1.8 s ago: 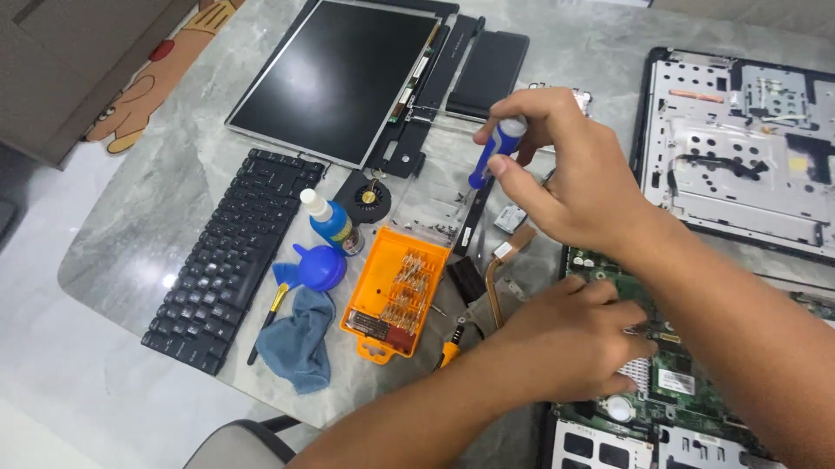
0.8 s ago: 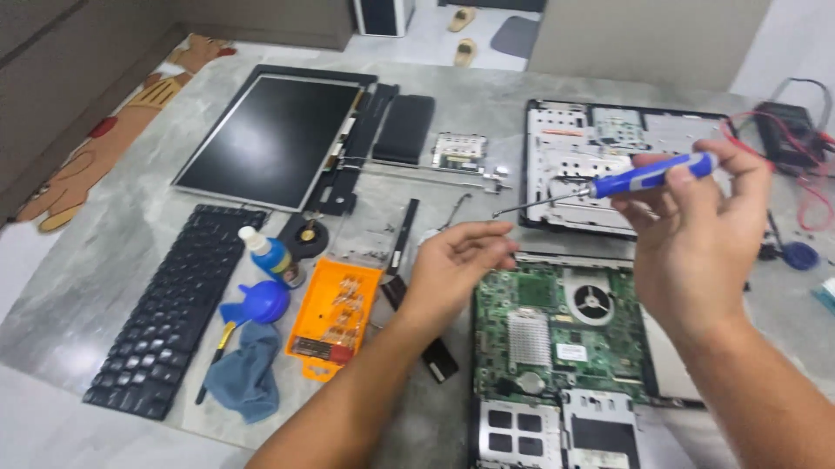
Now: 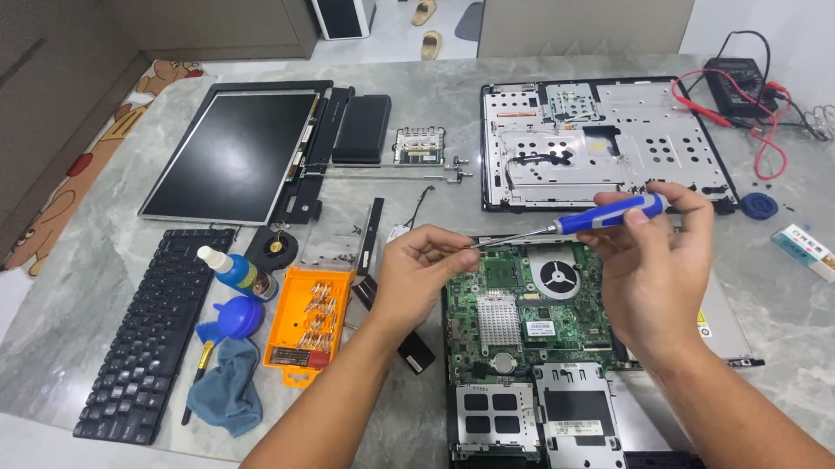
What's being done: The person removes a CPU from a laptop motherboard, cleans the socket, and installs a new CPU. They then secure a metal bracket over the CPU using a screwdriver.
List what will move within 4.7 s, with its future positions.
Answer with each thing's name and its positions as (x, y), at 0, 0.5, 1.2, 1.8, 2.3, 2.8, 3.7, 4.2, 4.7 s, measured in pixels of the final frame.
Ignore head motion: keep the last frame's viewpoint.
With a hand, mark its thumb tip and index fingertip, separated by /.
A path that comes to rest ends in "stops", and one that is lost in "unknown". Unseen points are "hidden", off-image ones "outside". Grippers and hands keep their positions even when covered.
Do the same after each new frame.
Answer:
blue and grey screwdriver: (581, 221) (588, 238) (586, 248) (587, 250) (562, 243) (354, 242) (383, 211) (395, 202) (407, 207)
left hand: (476, 258)/(470, 245) (473, 254)/(475, 248) (343, 230)/(347, 227) (342, 241)/(350, 233) (336, 232)/(346, 223) (322, 237)/(325, 222) (322, 220)/(338, 218) (338, 238)/(346, 226) (337, 254)/(340, 243)
right hand: (635, 212)/(658, 194) (634, 212)/(656, 194) (625, 217)/(645, 197) (625, 221)/(645, 198) (601, 218)/(623, 192) (366, 249)/(372, 217) (404, 208)/(426, 175) (419, 196)/(445, 166) (429, 203)/(452, 172)

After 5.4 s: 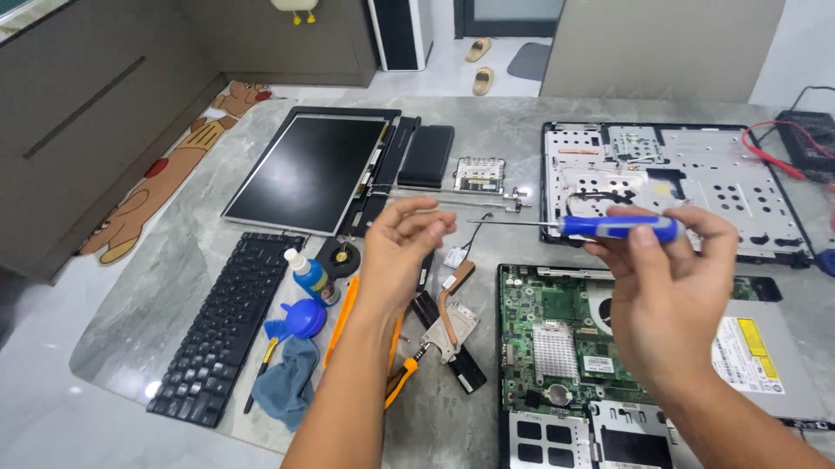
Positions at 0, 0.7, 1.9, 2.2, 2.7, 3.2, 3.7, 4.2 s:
blue and grey screwdriver: (584, 227) (594, 262) (593, 263) (601, 262) (613, 264) (629, 265) (665, 255) (629, 292)
tiny screw: hidden (470, 244) (473, 241) (486, 241) (490, 245) (506, 258) (523, 249) hidden
left hand: (444, 226)/(436, 206) (468, 253)/(463, 223) (467, 248)/(469, 226) (485, 250)/(484, 237) (487, 252)/(481, 232) (503, 261)/(498, 233) (533, 282)/(511, 217) (547, 365)/(549, 345)
right hand: (640, 231)/(672, 212) (654, 279)/(695, 261) (651, 282)/(692, 266) (658, 277)/(706, 267) (675, 275)/(724, 263) (700, 270)/(746, 260) (736, 251)/(793, 242) (641, 285)/(671, 243)

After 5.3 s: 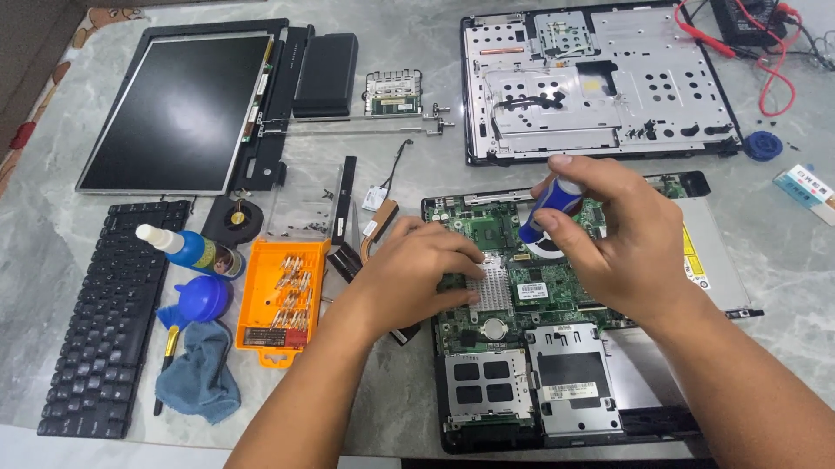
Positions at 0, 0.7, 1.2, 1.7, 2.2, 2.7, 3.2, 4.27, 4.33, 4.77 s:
blue and grey screwdriver: (538, 224) (534, 231) (533, 231) (536, 230) (532, 231) (533, 233) (535, 233) (529, 232) (529, 231) (744, 168)
left hand: (478, 303)/(478, 282) (481, 304)/(480, 282) (478, 303)/(496, 218) (474, 295)/(492, 214) (474, 296)/(492, 220) (472, 294)/(492, 222) (473, 297)/(490, 223) (474, 299)/(495, 228) stops
right hand: (540, 211)/(561, 164) (535, 219)/(554, 187) (546, 210)/(565, 190) (561, 212)/(560, 202) (549, 226)/(553, 201) (551, 225)/(551, 211) (540, 241)/(551, 197) (524, 236)/(522, 192) (527, 235)/(524, 189) (770, 163)/outside

